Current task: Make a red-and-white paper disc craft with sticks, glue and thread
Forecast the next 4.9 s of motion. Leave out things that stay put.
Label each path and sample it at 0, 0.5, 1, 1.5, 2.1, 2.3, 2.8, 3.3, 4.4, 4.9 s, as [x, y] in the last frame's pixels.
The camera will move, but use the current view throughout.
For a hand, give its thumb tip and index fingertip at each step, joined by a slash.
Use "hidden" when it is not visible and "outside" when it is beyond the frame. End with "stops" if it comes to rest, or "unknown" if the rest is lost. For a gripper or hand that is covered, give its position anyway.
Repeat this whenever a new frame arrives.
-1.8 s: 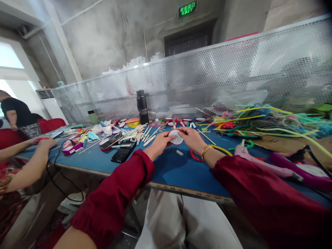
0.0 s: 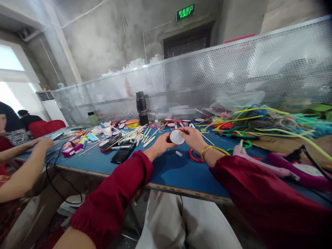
left hand: [180, 146]/[178, 135] [181, 147]/[179, 135] [180, 147]/[177, 134] [176, 136]/[175, 135] [174, 139]/[173, 136] [174, 138]/[173, 136] [173, 138]/[174, 135] [175, 139]/[170, 135] [178, 144]/[177, 137] [179, 147]/[177, 136]

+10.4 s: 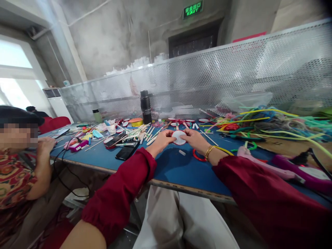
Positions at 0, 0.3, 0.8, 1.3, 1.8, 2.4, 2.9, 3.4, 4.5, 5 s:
red-and-white paper disc: [179, 138] [178, 138] [179, 139] [180, 140] [178, 139] [174, 144] [176, 144] [180, 145] stops
flat wooden craft stick: hidden hidden hidden hidden [186, 126] [183, 129] [181, 131] stops
pink hot glue gun: [258, 163] [258, 163] [258, 163] [258, 163] [258, 163] [258, 163] [258, 163] [258, 163] [248, 157] [250, 134]
left hand: [178, 140]/[176, 134] [178, 137]/[176, 134] [179, 138]/[177, 134] [181, 140]/[178, 136] [180, 139]/[178, 133] [177, 137]/[179, 138] [181, 136]/[180, 139] [181, 138]/[182, 138] [183, 138]/[183, 137] [183, 137]/[182, 135]
right hand: [180, 136]/[180, 136] [179, 136]/[179, 136] [180, 130]/[180, 132] [180, 133]/[179, 133] [184, 128]/[185, 129] [183, 129]/[188, 132] [181, 132]/[185, 134] [181, 133]/[183, 137] [263, 164]/[258, 164] [239, 147]/[243, 150]

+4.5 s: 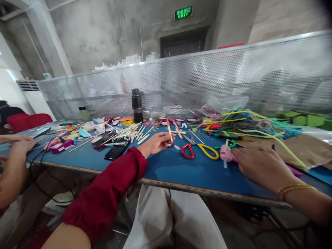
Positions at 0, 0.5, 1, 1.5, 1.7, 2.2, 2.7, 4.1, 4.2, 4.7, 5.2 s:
pink hot glue gun: [228, 154] [230, 133] [193, 141] stops
right hand: [240, 159]/[236, 159] [222, 144]/[224, 148] [192, 146]/[193, 153] [191, 148]/[192, 153] [190, 149]/[191, 155] [190, 149]/[190, 155] [190, 150]/[191, 157] [190, 149]/[189, 154] [190, 150]/[189, 153] [189, 150]/[189, 154] [190, 150]/[190, 156]

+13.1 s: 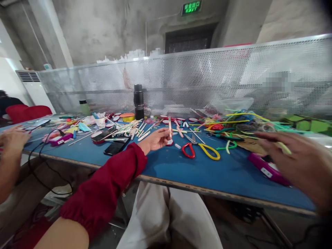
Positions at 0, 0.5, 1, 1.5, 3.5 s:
flat wooden craft stick: [170, 128] [168, 129] [169, 129] [171, 130] [179, 129]

